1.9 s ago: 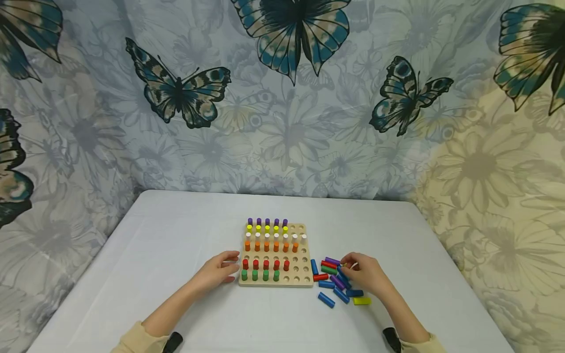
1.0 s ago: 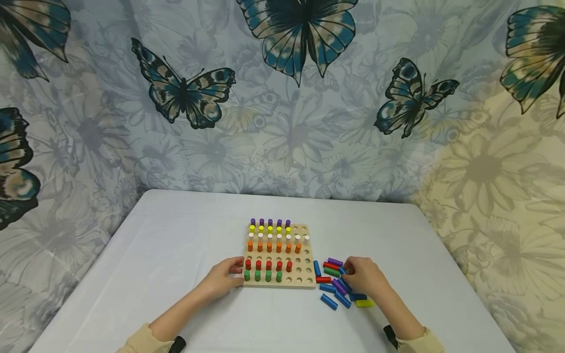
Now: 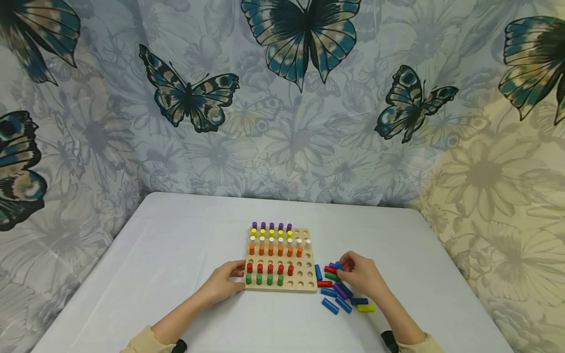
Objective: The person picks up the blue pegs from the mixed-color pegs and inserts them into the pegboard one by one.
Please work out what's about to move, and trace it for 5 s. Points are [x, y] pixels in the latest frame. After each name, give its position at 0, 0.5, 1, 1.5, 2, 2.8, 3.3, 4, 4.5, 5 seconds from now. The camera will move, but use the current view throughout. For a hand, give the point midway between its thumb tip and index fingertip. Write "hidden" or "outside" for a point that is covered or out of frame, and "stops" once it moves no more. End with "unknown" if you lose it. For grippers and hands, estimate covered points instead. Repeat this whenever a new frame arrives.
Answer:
blue cylindrical peg: [339, 266] [329, 260] [311, 254] [290, 251] [273, 252] [255, 254] [251, 255] stops
right hand: [347, 271] [335, 263] [318, 257] [296, 253] [279, 253] [260, 256] [257, 256] [256, 256] [257, 257] [263, 257]

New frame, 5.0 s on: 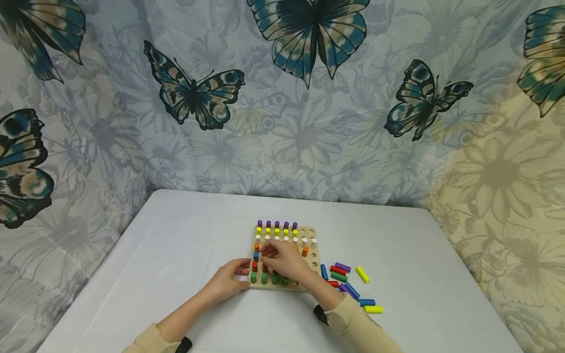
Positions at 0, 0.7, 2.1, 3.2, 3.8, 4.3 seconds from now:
blue cylindrical peg: [352, 290] [352, 290] [352, 290] [352, 288] [353, 284] [346, 272]
right hand: [268, 257] [305, 254] [359, 285] [360, 292] [360, 289] [353, 278]

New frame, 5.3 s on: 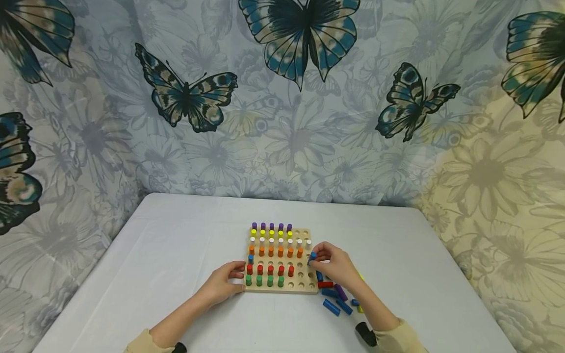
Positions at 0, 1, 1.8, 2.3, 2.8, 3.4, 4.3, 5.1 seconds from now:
blue cylindrical peg: [313, 257] [281, 253] [264, 257] stops
right hand: [319, 260] [287, 255] [271, 259] [268, 259] [266, 259] [269, 259] [310, 258] [341, 265]

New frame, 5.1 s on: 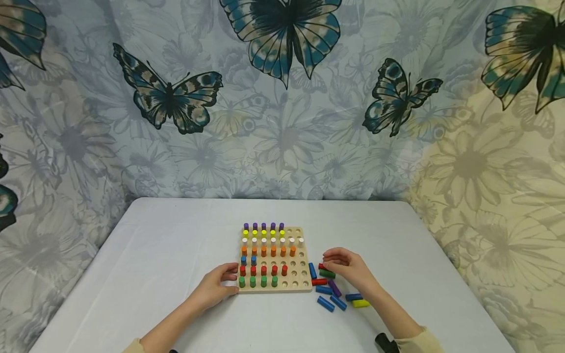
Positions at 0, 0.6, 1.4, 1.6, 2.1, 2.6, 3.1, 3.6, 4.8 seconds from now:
blue cylindrical peg: [354, 296] [354, 296] [353, 296] [354, 295] [352, 292] [344, 285] [330, 274] [320, 267] [296, 259]
right hand: [332, 261] [348, 271] [356, 299] [356, 298] [355, 295] [351, 288] [337, 277] [326, 271] [303, 262]

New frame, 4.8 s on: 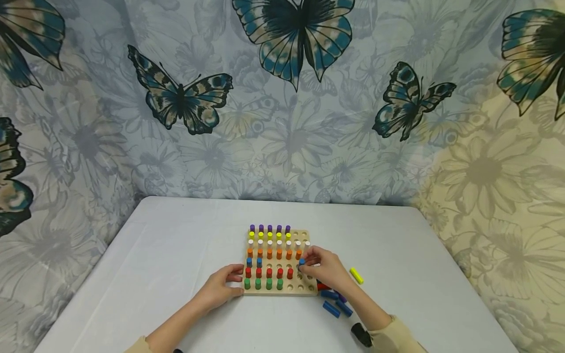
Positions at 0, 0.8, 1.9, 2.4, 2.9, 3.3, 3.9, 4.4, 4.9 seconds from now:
blue cylindrical peg: [302, 263] [283, 257] [270, 261] stops
right hand: [309, 265] [289, 260] [276, 264] [277, 264] [287, 261] [299, 260] [315, 265] [332, 273] [342, 287]

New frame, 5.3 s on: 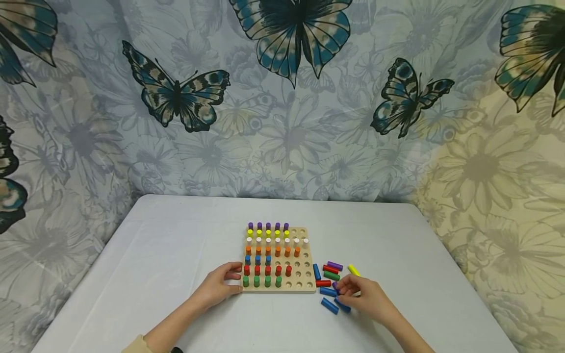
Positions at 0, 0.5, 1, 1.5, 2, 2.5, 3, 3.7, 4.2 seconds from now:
blue cylindrical peg: [343, 305] [341, 303] [342, 304] [342, 300] [335, 289] [328, 276] [318, 265] [300, 256] [288, 255]
right hand: [345, 296] [346, 305] [346, 307] [348, 304] [342, 293] [336, 280] [326, 268] [307, 259] [294, 257]

